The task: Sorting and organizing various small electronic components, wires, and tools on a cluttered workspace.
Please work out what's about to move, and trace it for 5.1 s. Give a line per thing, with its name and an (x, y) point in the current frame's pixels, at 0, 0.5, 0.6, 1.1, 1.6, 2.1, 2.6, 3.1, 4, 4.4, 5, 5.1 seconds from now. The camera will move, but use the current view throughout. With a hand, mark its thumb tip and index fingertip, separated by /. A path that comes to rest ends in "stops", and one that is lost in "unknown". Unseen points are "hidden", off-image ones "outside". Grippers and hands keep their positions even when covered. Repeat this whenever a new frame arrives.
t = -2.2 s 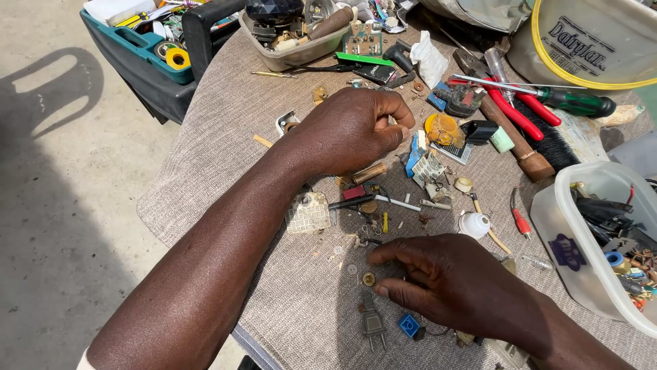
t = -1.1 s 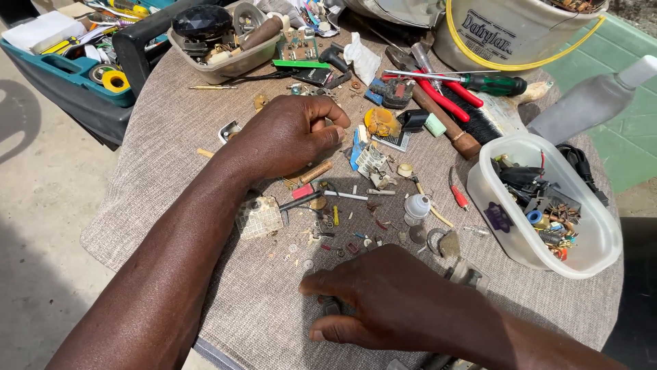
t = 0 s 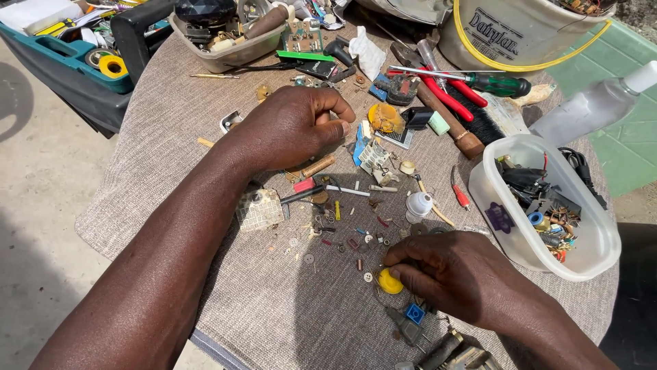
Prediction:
yellow round cap: (390, 281) (396, 283) (405, 286) (412, 297) (412, 297) (412, 297) (423, 301) stops
right hand: (393, 270)/(383, 267) (400, 288)/(389, 280) (408, 287)/(411, 289) (454, 287)/(452, 291) (414, 271)/(414, 273) (425, 258)/(422, 282) (411, 312)/(401, 299) (404, 291)/(408, 304) (432, 232)/(412, 238) (405, 261)/(400, 246) (528, 213)/(526, 200) (473, 223)/(466, 216)

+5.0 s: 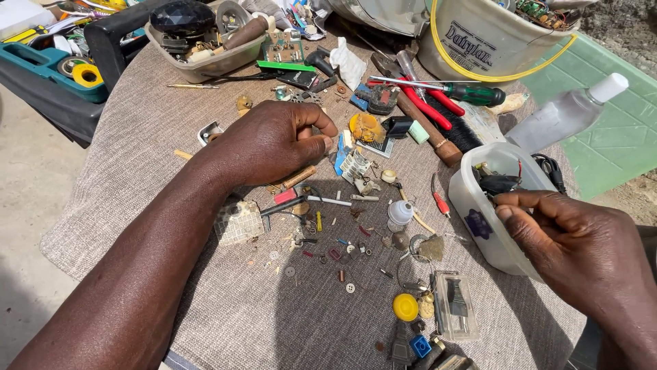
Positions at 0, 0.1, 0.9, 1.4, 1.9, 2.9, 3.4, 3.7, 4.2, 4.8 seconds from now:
thin black wire loop: (413, 273) (413, 273) (413, 273) (413, 273) (413, 273) (413, 273) (418, 289) (426, 307) stops
small metal disc: (400, 241) (400, 241) (393, 228) (522, 192) (536, 207) stops
beige cable piece: (417, 217) (417, 217) (417, 217) (417, 217) (417, 217) (417, 217) (417, 217) (411, 203) (407, 295) (400, 298)
right hand: (505, 218)/(502, 205) (453, 229)/(447, 222) (390, 231)/(392, 210) (533, 192)/(537, 202) (428, 245)/(412, 227) (510, 217)/(505, 205) (423, 292)/(411, 290) (409, 222)/(421, 223) (417, 245)/(410, 244) (399, 200)/(403, 211)

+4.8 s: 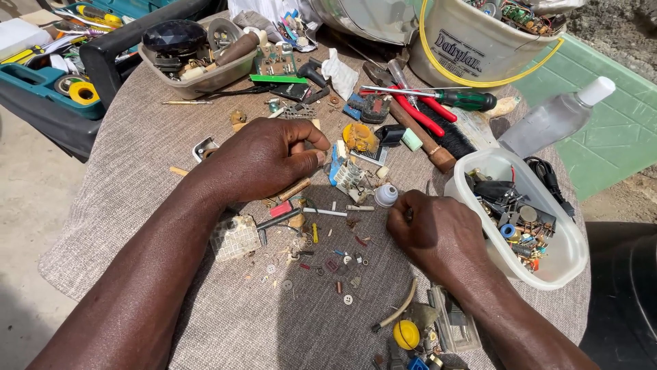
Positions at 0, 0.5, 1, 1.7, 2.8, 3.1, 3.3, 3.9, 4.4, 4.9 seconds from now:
right hand: (394, 209)/(398, 220) (510, 200)/(505, 200) (420, 229)/(417, 201) (503, 232)/(475, 208) (460, 262)/(435, 254) (394, 262)/(387, 249) (403, 291)/(391, 292) (371, 261)/(355, 263) (381, 263)/(359, 265) (375, 278)/(348, 285)

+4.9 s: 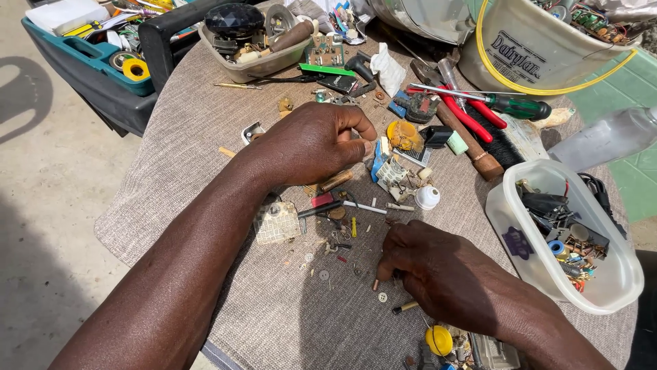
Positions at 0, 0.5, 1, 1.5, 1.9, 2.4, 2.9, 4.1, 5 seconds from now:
left hand: (362, 149)/(373, 146) (358, 149)/(372, 146) (366, 149)/(375, 147) (358, 148)/(373, 146) (356, 141)/(370, 136) (357, 141)/(369, 135) (357, 139)/(368, 133) (352, 137)/(366, 131) (349, 133)/(362, 130)
right hand: (410, 281)/(382, 284) (363, 275)/(343, 263) (393, 273)/(386, 273) (373, 284)/(387, 295) (386, 275)/(376, 274) (391, 276)/(388, 282) (556, 222)/(541, 205) (347, 209)/(335, 199) (571, 220)/(567, 203)

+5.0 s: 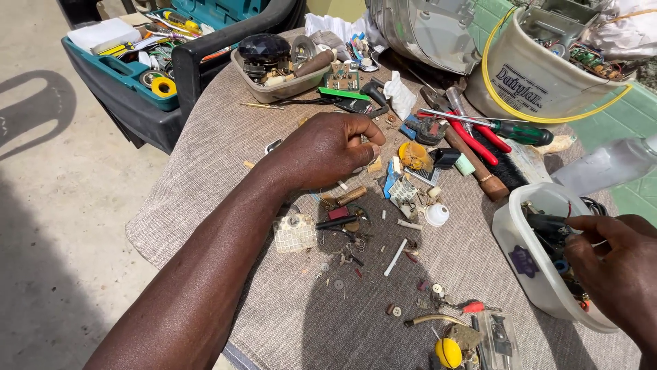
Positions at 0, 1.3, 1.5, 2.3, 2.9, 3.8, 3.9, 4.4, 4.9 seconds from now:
black tapered tube: (337, 222) (337, 222) (337, 222) (339, 231) (332, 199) (329, 181) (329, 181) hidden hidden
left hand: (369, 150)/(380, 148) (368, 153)/(376, 153) (372, 155)/(375, 156) (340, 222)/(356, 216) (342, 181)/(347, 180) (346, 156)/(352, 152) (345, 155)/(352, 151) (337, 127)/(360, 123) (340, 125)/(361, 121)
right hand: (575, 238)/(572, 222) (400, 219)/(397, 220) (417, 227)/(397, 207) (379, 227)/(382, 235) (364, 241)/(361, 241) (374, 268)/(376, 266) (375, 270)/(382, 271) (362, 243)/(353, 240) (377, 223)/(376, 235)

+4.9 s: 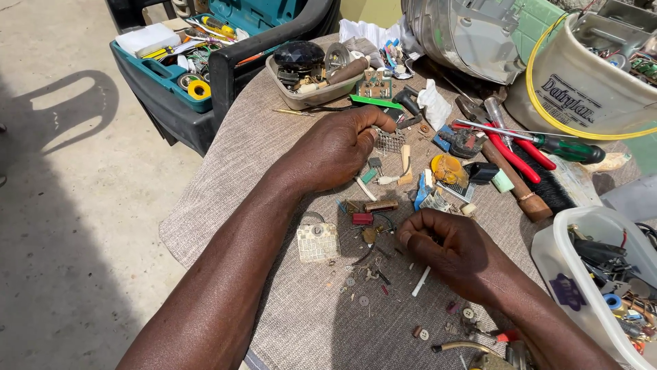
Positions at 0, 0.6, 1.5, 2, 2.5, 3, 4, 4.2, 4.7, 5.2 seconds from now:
left hand: (372, 134)/(394, 130) (372, 135)/(392, 130) (371, 129)/(394, 133) (372, 133)/(394, 136) (385, 163)/(392, 164) (352, 186)/(344, 182) (307, 41)/(330, 61) (320, 47)/(342, 67) (350, 75)/(358, 84) (370, 86)/(381, 92)
right hand: (406, 237)/(404, 249) (428, 229)/(408, 222) (385, 210)/(372, 216) (392, 189)/(381, 194) (481, 195)/(470, 207) (485, 217)/(476, 217) (623, 261)/(626, 269) (608, 285)/(610, 273) (528, 253)/(522, 236) (378, 231)/(366, 215)

